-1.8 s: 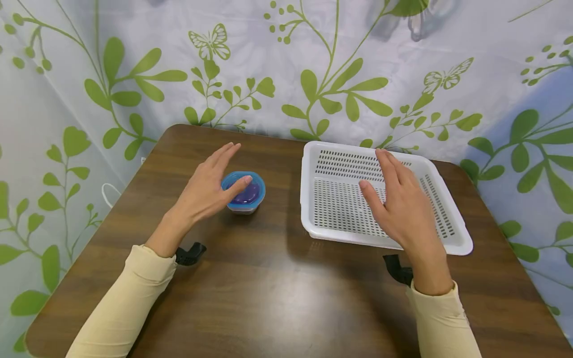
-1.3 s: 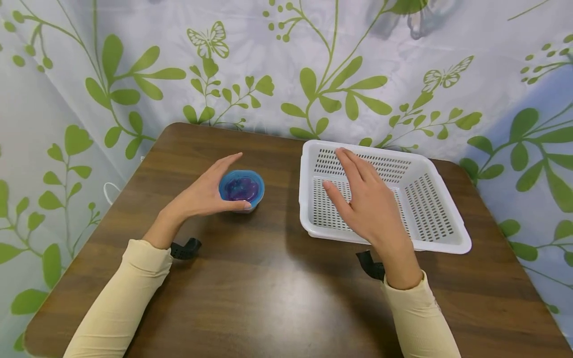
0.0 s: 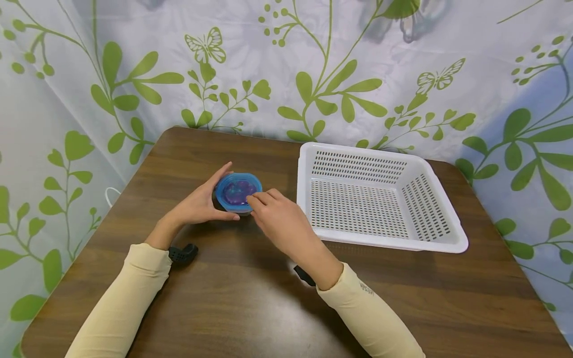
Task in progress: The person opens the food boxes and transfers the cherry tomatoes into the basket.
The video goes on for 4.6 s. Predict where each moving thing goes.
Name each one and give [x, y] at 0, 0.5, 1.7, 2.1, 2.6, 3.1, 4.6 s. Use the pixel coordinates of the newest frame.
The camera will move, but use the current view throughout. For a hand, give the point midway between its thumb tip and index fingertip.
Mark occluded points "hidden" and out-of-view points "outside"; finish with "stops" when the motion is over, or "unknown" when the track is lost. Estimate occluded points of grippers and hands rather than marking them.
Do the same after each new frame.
blue plastic lid: [239, 191] [239, 191] [241, 191] [240, 190] [240, 189] [234, 197] [226, 260]
right hand: [253, 209] [249, 213] [250, 209] [249, 208] [251, 207] [248, 217] [247, 273]

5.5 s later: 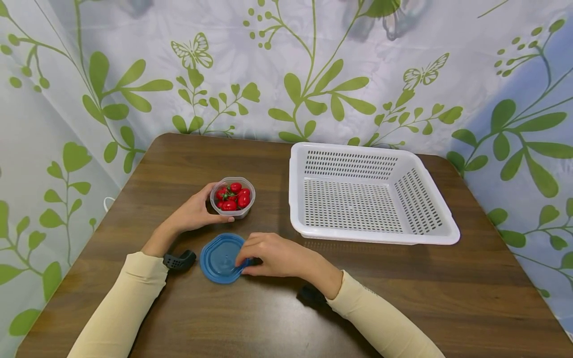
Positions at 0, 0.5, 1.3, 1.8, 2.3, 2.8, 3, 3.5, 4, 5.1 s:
red cherry tomato: [244, 201] [244, 201] [244, 201] [244, 201] [244, 201] [244, 201] [244, 201] [239, 201] [242, 203] [300, 172]
right hand: [243, 273] [225, 242] [238, 200] [244, 197] [245, 198] [242, 201] [242, 201] [238, 201] [232, 201] [302, 170]

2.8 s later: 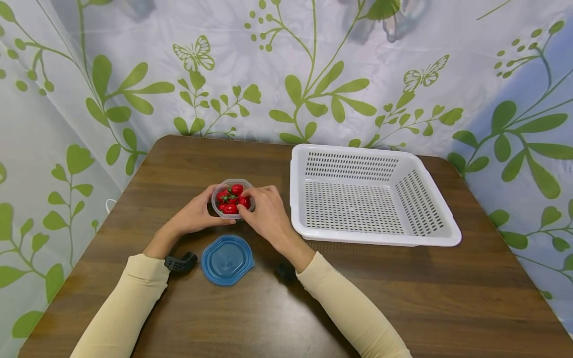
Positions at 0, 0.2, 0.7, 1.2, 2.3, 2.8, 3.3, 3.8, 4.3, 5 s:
red cherry tomato: [244, 202] [244, 202] [241, 202] [243, 204] [301, 172] [325, 168] [337, 168] [333, 208] stops
right hand: [243, 202] [243, 202] [239, 202] [233, 202] [303, 171] [327, 165] [339, 166] [339, 167] [329, 164] [295, 167]

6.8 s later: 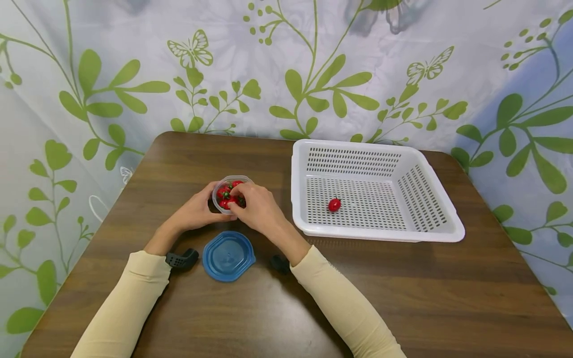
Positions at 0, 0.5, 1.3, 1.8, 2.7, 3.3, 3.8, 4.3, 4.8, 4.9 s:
red cherry tomato: hidden hidden hidden [234, 201] [228, 195] [236, 187] [251, 179] [265, 172] [280, 167] [283, 166]
right hand: [233, 201] [232, 202] [231, 201] [231, 203] [228, 193] [235, 185] [251, 174] [265, 168] [280, 162] [282, 161]

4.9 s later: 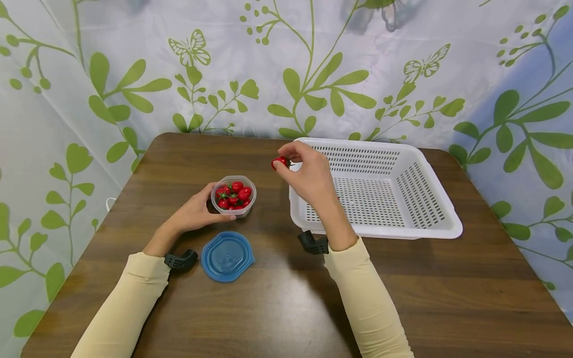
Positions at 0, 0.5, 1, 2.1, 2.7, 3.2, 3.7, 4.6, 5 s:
red cherry tomato: [281, 163] [296, 159] [305, 161] [322, 192] stops
right hand: [280, 159] [296, 154] [306, 157] [315, 152] [304, 152] [284, 159] [265, 168] [238, 188] [240, 191]

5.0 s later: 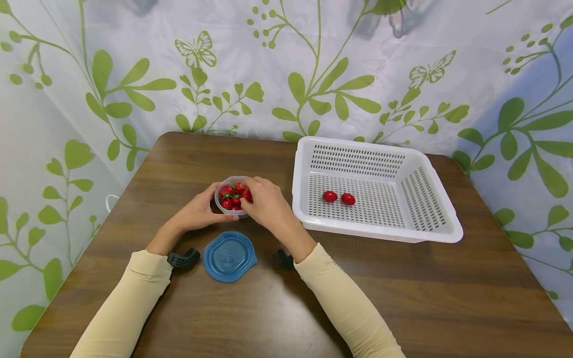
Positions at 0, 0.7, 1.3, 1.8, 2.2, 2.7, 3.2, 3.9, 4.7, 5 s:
red cherry tomato: hidden hidden hidden hidden [227, 194] [229, 188] [240, 179] [271, 165] [306, 167] [314, 171]
right hand: [244, 194] [241, 195] [231, 197] [228, 198] [231, 194] [236, 187] [248, 179] [281, 166] [316, 168] [323, 171]

